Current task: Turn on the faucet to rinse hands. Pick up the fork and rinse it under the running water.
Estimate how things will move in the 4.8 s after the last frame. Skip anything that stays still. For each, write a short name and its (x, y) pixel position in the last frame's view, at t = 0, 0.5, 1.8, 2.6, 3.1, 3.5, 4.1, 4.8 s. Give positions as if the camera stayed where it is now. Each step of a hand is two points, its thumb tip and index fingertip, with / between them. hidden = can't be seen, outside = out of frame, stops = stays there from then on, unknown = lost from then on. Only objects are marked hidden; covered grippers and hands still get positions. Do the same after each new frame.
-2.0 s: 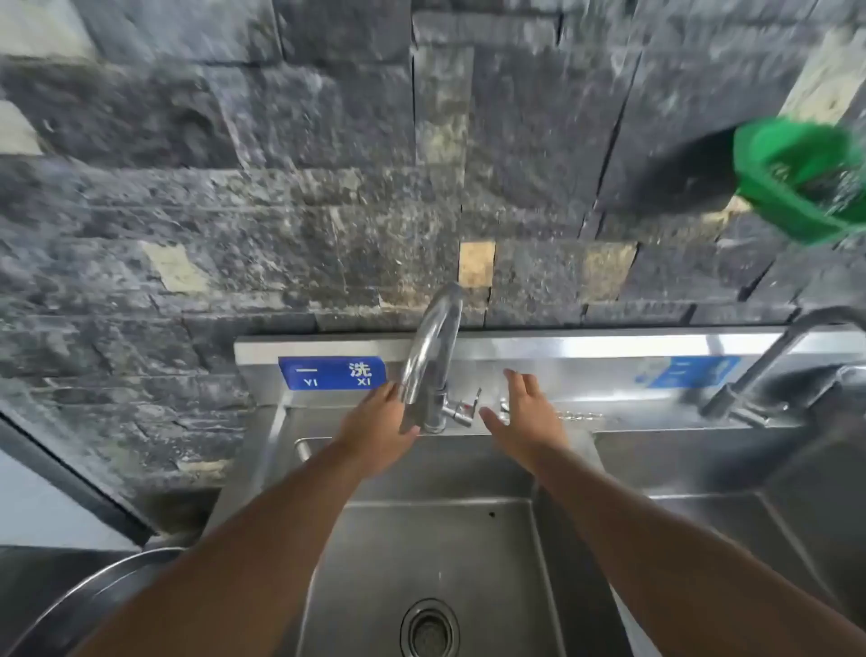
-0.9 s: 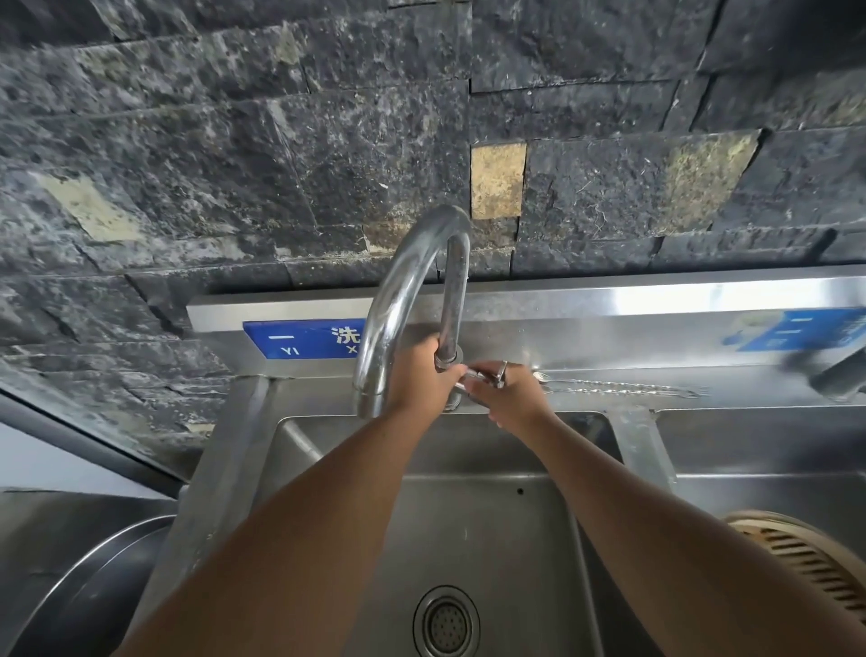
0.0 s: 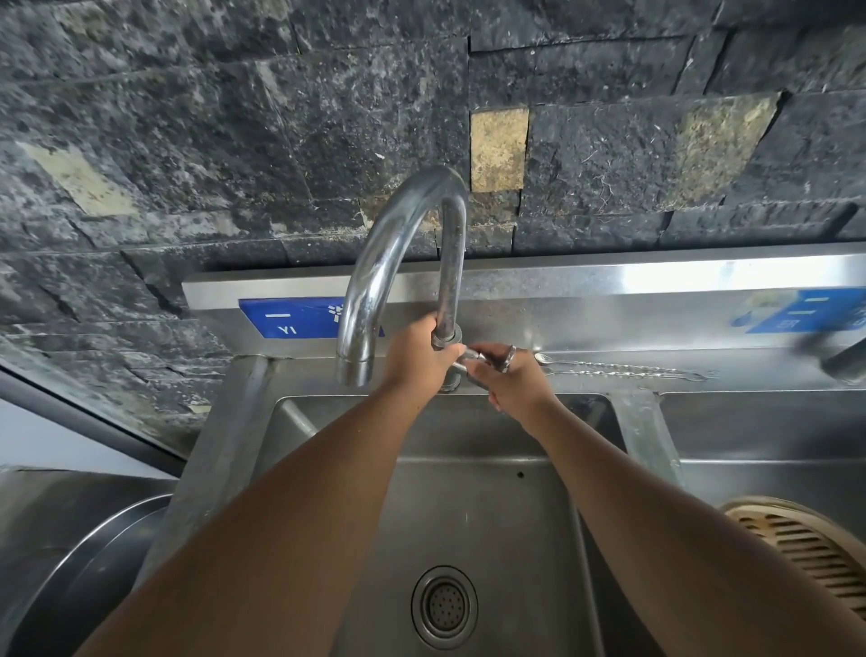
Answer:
long twisted metal spoon with fork end: (612, 366) (612, 366) (612, 366) (601, 364) (615, 374) (545, 495) (347, 536) (351, 549)
left hand: (463, 347)/(457, 336) (463, 347)/(458, 336) (486, 422)/(473, 399) (535, 446)/(516, 376) (534, 439)/(515, 377) (487, 461)/(475, 422) (340, 544)/(358, 557) (317, 615)/(329, 630)
right hand: (469, 360)/(463, 350) (469, 360)/(463, 350) (548, 394)/(550, 366) (610, 373)/(599, 366) (618, 375)/(606, 366) (533, 481)/(528, 470) (341, 525)/(344, 528) (343, 521)/(354, 486)

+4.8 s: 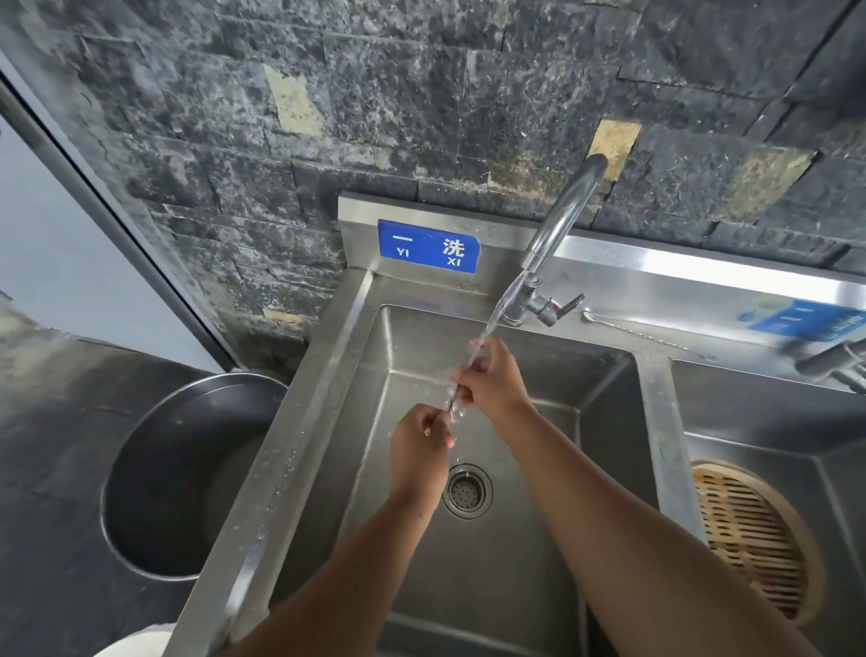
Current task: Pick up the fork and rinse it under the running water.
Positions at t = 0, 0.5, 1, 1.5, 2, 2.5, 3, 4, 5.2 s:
long twisted metal spoon with fork end: (456, 397) (449, 402) (455, 401) (455, 407) (458, 403) (468, 386) (471, 381) (476, 334) (557, 365)
left hand: (440, 423)/(451, 429) (436, 430)/(444, 439) (439, 431)/(449, 442) (444, 433)/(449, 441) (450, 421)/(458, 436) (480, 335)/(493, 354) (475, 339)/(490, 357) (454, 374)/(468, 390) (524, 411)/(540, 414)
right hand: (458, 375)/(467, 356) (469, 357)/(455, 364) (474, 351)/(459, 365) (458, 373)/(460, 366) (478, 331)/(459, 357) (485, 304)/(479, 324) (487, 296)/(482, 316) (493, 263)/(485, 283) (581, 314)/(576, 324)

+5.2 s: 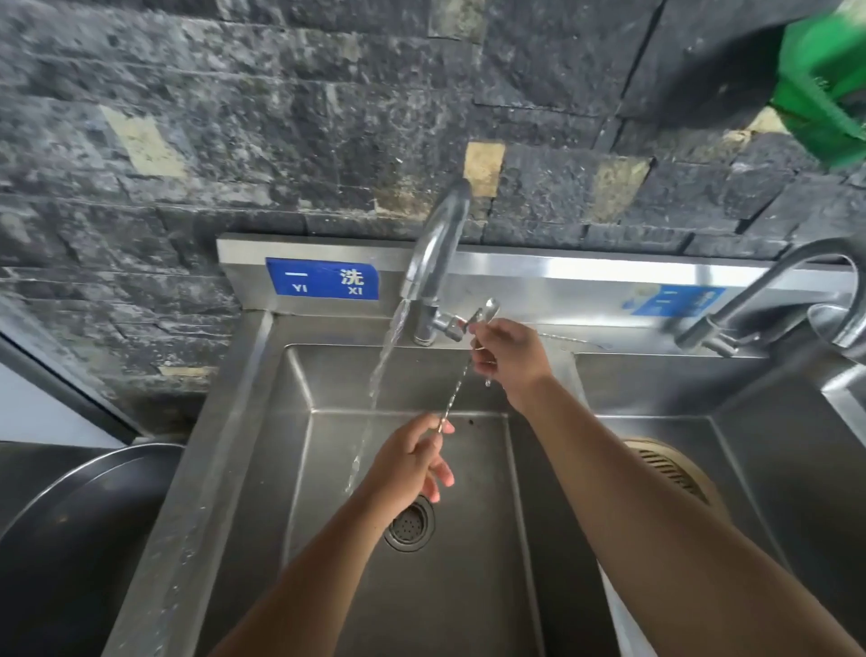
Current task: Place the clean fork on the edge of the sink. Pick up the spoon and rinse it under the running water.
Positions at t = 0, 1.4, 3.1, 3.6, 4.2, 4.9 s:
long twisted metal spoon with fork end: (459, 383) (588, 413) stops
long twisted metal spoon with fork end: (558, 337) (558, 337) (544, 334) (562, 329) (461, 414) (373, 401)
left hand: (434, 436)/(450, 436) (591, 448)/(592, 448) (489, 346)/(481, 353) (502, 349)/(483, 357) (432, 431)/(437, 432) (359, 439)/(369, 439)
right hand: (474, 329)/(471, 340) (574, 376)/(575, 383) (561, 333)/(549, 327) (579, 330)/(566, 324) (458, 399)/(459, 406) (367, 397)/(369, 395)

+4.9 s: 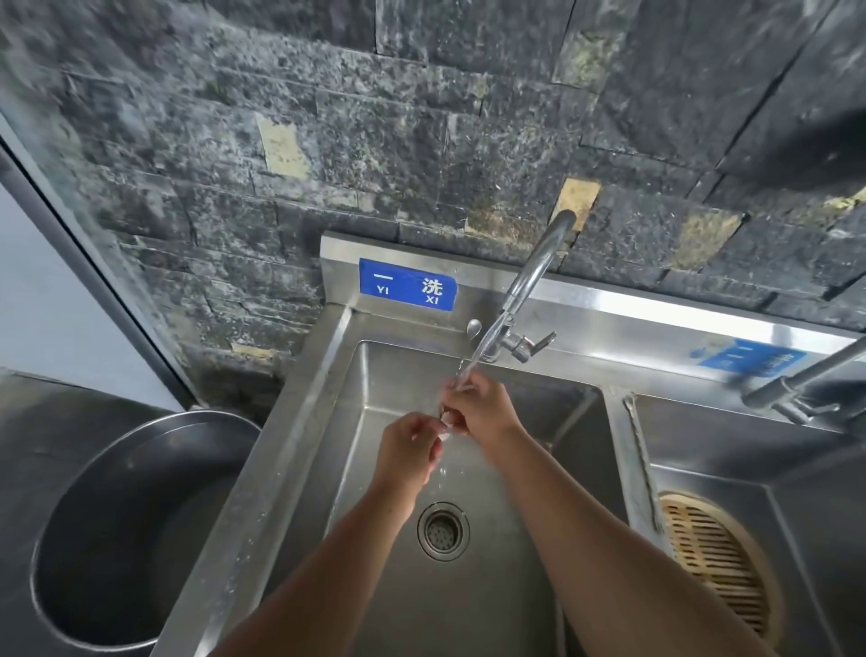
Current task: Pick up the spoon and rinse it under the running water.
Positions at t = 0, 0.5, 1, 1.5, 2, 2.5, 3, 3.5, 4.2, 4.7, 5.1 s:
long twisted metal spoon with fork end: (451, 402) (442, 412) (445, 418) (435, 438) (436, 440) (434, 435) (438, 442) (437, 444) (452, 404) (468, 395) (466, 385)
left hand: (434, 436)/(445, 437) (430, 448)/(439, 456) (430, 455)/(441, 468) (413, 478)/(424, 493) (412, 488)/(424, 505) (416, 484)/(428, 495) (416, 497)/(428, 508) (423, 495)/(424, 504) (442, 451)/(446, 462) (478, 351)/(490, 367) (469, 364)/(480, 383)
right hand: (445, 398)/(448, 396) (446, 389)/(449, 396) (457, 376)/(462, 386) (456, 385)/(455, 399) (460, 378)/(457, 390) (474, 350)/(450, 367) (466, 375)/(453, 382) (455, 384)/(452, 371) (470, 347)/(456, 349) (482, 333)/(475, 332) (485, 315)/(481, 317)

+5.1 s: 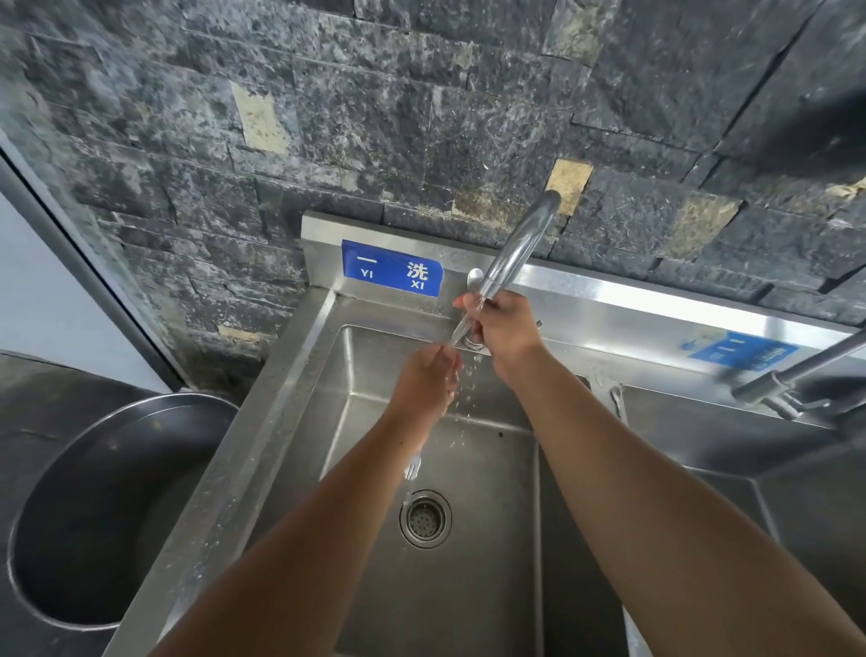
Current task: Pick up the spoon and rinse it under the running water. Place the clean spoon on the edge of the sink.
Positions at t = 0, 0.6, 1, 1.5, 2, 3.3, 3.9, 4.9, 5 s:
long twisted metal spoon with fork end: (444, 373) (447, 358) (450, 341) (456, 332) (464, 318) (642, 450) (634, 442) stops
left hand: (447, 350)/(456, 371) (438, 378)/(442, 402) (420, 390)/(423, 416) (424, 389)/(430, 412) (431, 411)/(442, 383) (626, 499)/(616, 512) (626, 494)/(618, 504) stops
right hand: (466, 300)/(461, 302) (479, 286)/(472, 284) (491, 282)/(479, 275) (496, 259)/(488, 258) (502, 258)/(488, 253) (622, 408)/(627, 422) (608, 406)/(611, 413) (608, 403)/(606, 402) (610, 402)/(609, 400)

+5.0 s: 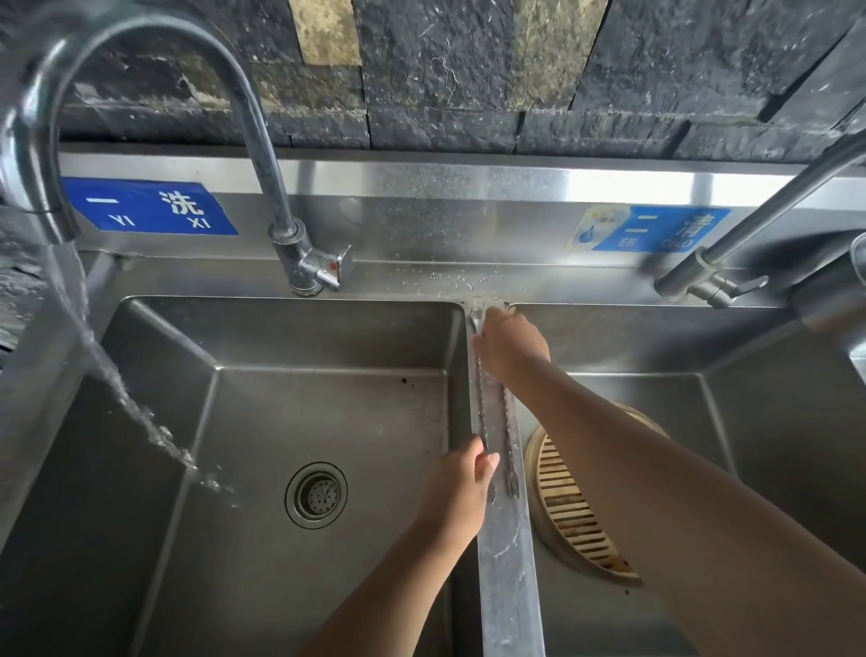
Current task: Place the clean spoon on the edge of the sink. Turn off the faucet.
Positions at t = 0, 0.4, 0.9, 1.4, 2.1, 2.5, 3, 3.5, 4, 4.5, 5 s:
chrome faucet lever handle: (336, 267) (336, 267) (354, 263) (361, 266) (354, 258) stops
long twisted metal spoon with fork end: (482, 401) (408, 324) stops
left hand: (493, 451)/(477, 470) (349, 365)/(342, 390) (272, 252)/(259, 222) (290, 238)/(292, 234) (283, 235)/(286, 226) (283, 231)/(285, 218) (285, 231)/(287, 212) (287, 233)/(290, 220) (288, 233)/(291, 226) (291, 234)/(293, 226) (298, 234)/(300, 224)
right hand: (486, 333)/(489, 329) (405, 307)/(420, 294) (314, 278)/(343, 241) (327, 273)/(327, 256) (314, 257)/(327, 253) (316, 255)/(331, 251) (319, 255)/(332, 250) (319, 256)/(329, 252) (313, 255)/(317, 255) (312, 255)/(314, 256) (311, 255)/(322, 257)

